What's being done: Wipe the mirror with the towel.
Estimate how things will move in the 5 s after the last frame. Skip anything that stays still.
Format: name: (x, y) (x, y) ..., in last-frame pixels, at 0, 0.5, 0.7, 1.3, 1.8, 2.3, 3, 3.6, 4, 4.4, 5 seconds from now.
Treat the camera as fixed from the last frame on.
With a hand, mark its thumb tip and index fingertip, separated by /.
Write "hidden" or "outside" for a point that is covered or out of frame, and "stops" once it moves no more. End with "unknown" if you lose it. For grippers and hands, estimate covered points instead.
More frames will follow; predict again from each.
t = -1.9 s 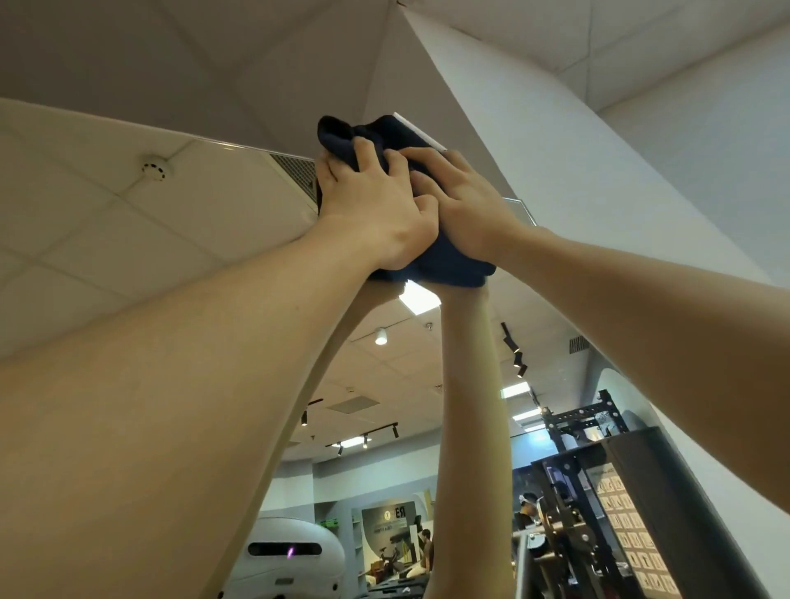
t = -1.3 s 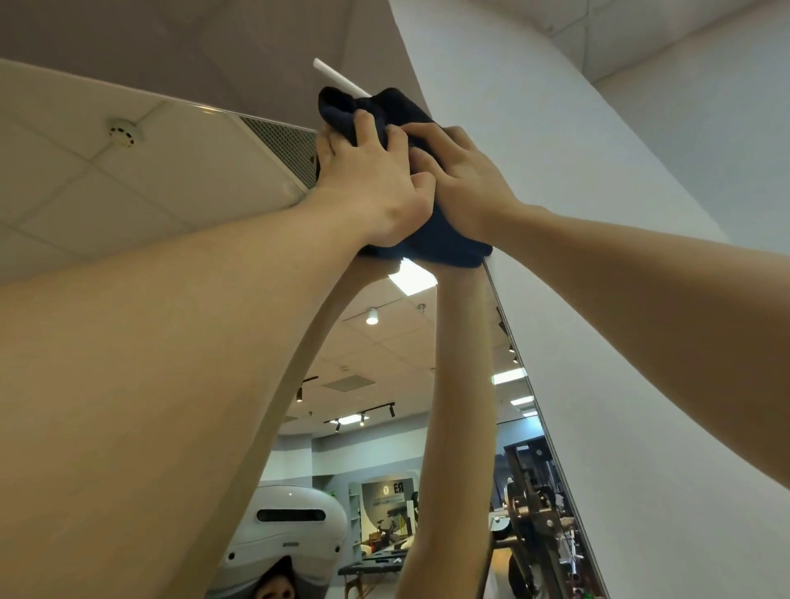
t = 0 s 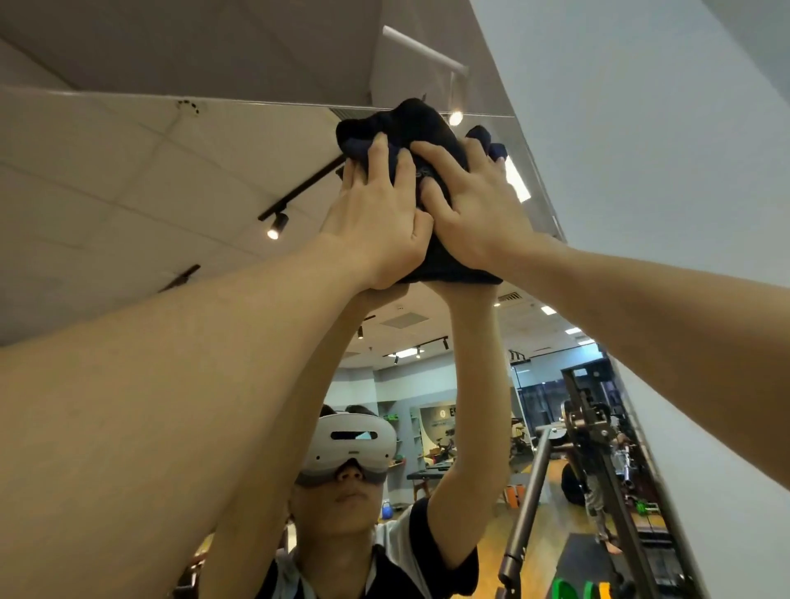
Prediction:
dark navy towel: (418, 179) (222, 174) (138, 175) outside outside outside outside (132, 279) (328, 261) (465, 256) (532, 267)
left hand: (414, 204)/(396, 144) (209, 199)/(193, 135) (116, 199)/(102, 132) outside outside outside outside (137, 333)/(116, 254) (337, 312)/(305, 240) (482, 296)/(441, 230) (548, 309)/(505, 243)
right hand: (423, 176)/(415, 141) (215, 167)/(224, 132) (119, 166)/(139, 130) outside outside outside outside (152, 304)/(158, 239) (349, 278)/(339, 225) (490, 270)/(471, 219) (555, 286)/(538, 233)

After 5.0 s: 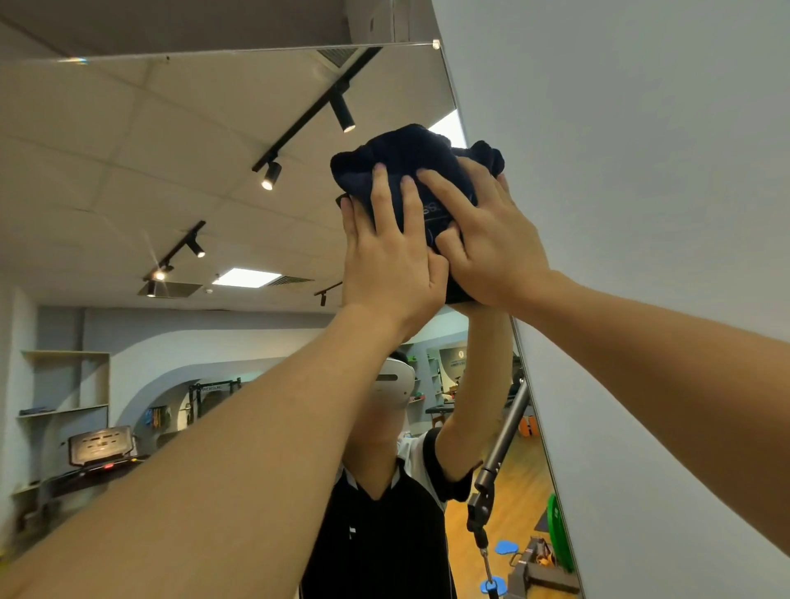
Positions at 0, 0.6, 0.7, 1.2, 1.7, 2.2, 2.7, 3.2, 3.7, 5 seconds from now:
dark navy towel: (422, 206) (430, 272) (419, 284) (267, 327) (66, 364) outside outside outside outside (171, 508)
left hand: (431, 246)/(399, 184) (431, 319)/(404, 248) (412, 331)/(391, 258) (242, 379)/(231, 296) (30, 421)/(28, 331) outside outside outside outside outside/(153, 492)
right hand: (444, 224)/(431, 172) (444, 296)/(437, 237) (429, 307)/(424, 245) (266, 356)/(267, 282) (55, 397)/(71, 316) outside outside outside outside (197, 565)/(165, 488)

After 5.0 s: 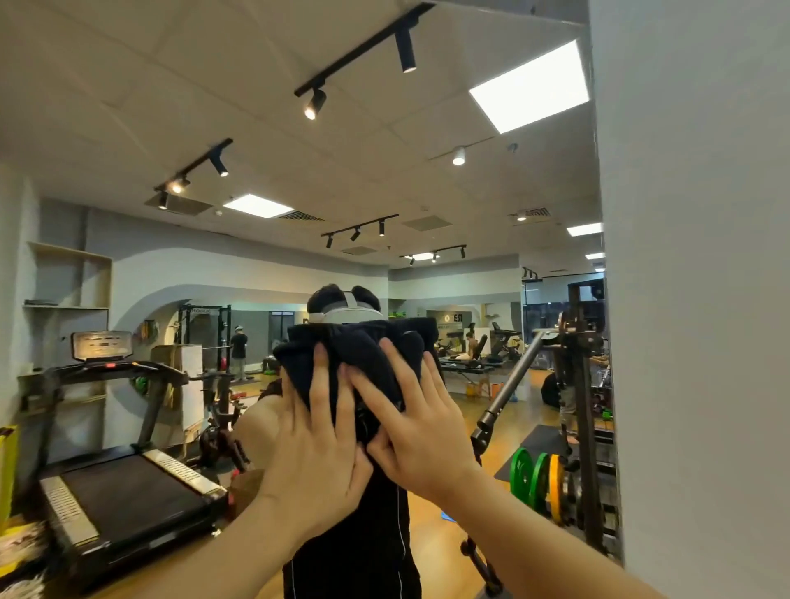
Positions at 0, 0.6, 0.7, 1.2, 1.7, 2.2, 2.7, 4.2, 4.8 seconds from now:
dark navy towel: (358, 373) (513, 270) (536, 264) (577, 298) (586, 392) (553, 415) (419, 443) outside outside
left hand: (369, 436)/(342, 361) (532, 302)/(497, 245) (555, 293)/(516, 238) (594, 343)/(566, 283) (593, 448)/(571, 379) (535, 472)/(522, 396) (381, 507)/(382, 421) outside outside
right hand: (377, 412)/(361, 357) (529, 290)/(523, 241) (544, 285)/(543, 235) (575, 334)/(588, 287) (585, 440)/(590, 382) (538, 468)/(543, 398) (395, 500)/(400, 420) outside outside

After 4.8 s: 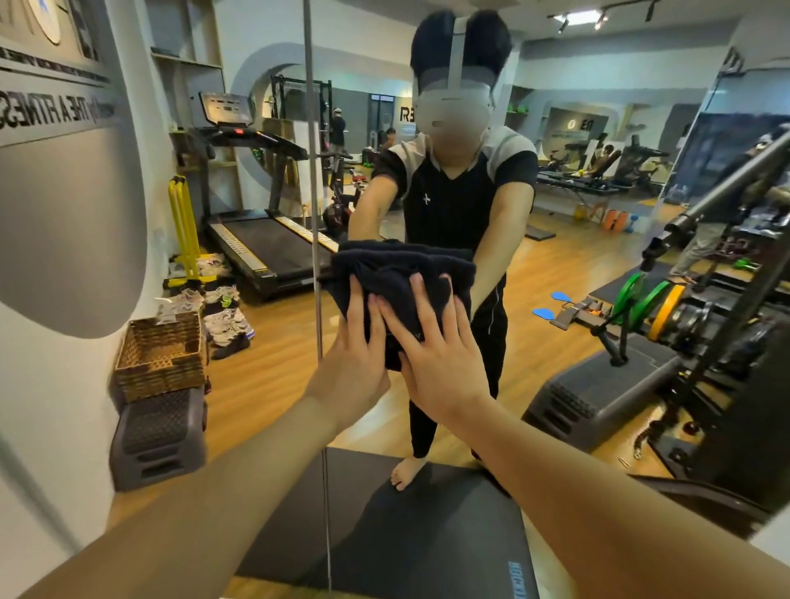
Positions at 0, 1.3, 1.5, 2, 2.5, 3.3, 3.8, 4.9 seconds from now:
dark navy towel: (397, 296) (544, 305) (662, 328) outside outside outside (598, 340) (418, 357)
left hand: (388, 363)/(376, 296) (515, 363)/(515, 306) (645, 385)/(636, 334) outside outside (744, 394)/(761, 351) (546, 373)/(559, 333) (392, 405)/(387, 347)
right hand: (407, 348)/(396, 292) (550, 357)/(554, 304) (665, 384)/(680, 332) outside outside (732, 397)/(783, 351) (550, 385)/(577, 332) (398, 391)/(397, 347)

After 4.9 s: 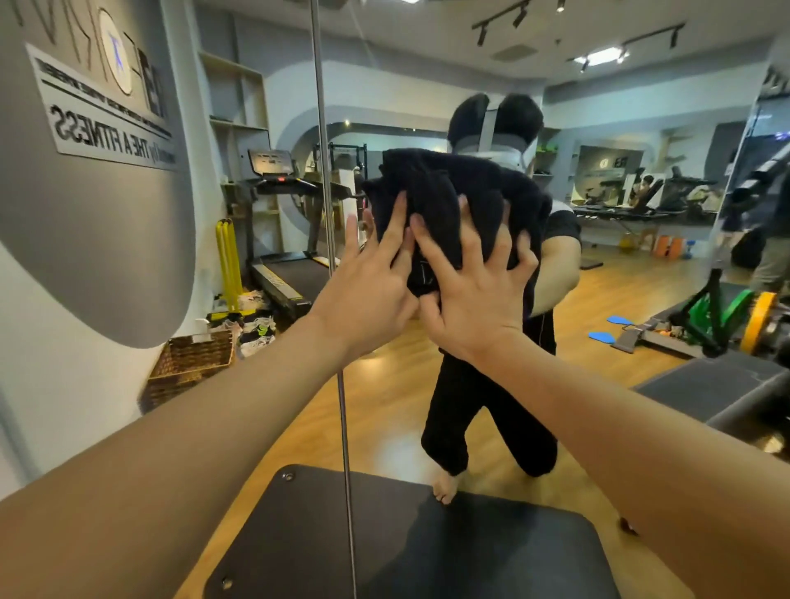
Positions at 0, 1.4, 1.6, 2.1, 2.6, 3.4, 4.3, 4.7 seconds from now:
dark navy towel: (454, 225) (421, 265) (415, 266) (527, 257) (395, 264) outside outside outside
left hand: (422, 284)/(413, 222) (378, 314)/(376, 261) (391, 326)/(389, 267) (501, 308)/(513, 230) (386, 322)/(370, 251) outside outside outside
right hand: (430, 285)/(426, 214) (404, 316)/(397, 247) (401, 322)/(394, 258) (504, 293)/(513, 228) (387, 310)/(378, 249) outside outside outside

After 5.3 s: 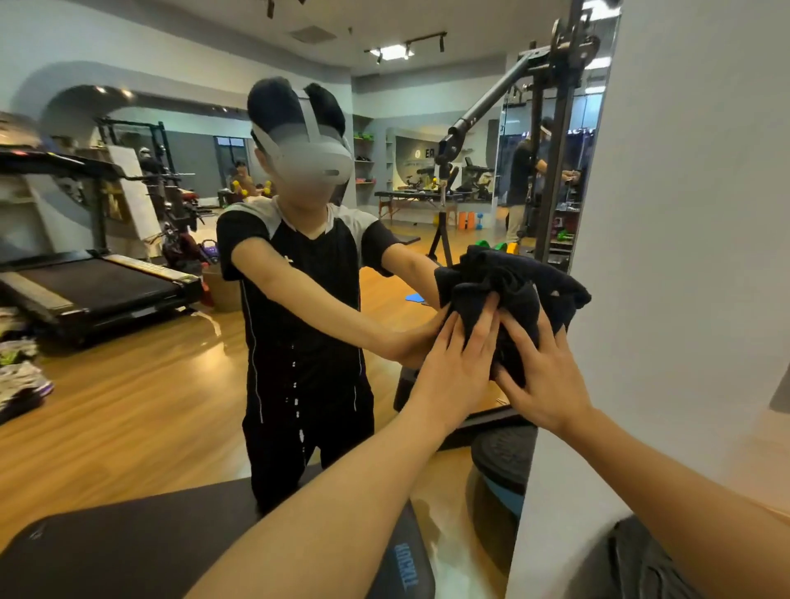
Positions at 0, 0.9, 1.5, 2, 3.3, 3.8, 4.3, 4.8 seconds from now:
dark navy towel: (510, 305) (254, 341) (30, 383) outside (461, 412) (538, 326) (486, 398) (331, 447)
left hand: (482, 355)/(481, 298) (207, 397)/(195, 340) outside outside (450, 479)/(439, 425) (534, 374)/(524, 330) (461, 444)/(460, 397) (270, 510)/(279, 455)
right hand: (489, 362)/(500, 304) (233, 405)/(220, 337) (11, 469)/outside outside (476, 458)/(457, 423) (537, 373)/(542, 330) (478, 452)/(476, 404) (322, 523)/(296, 458)

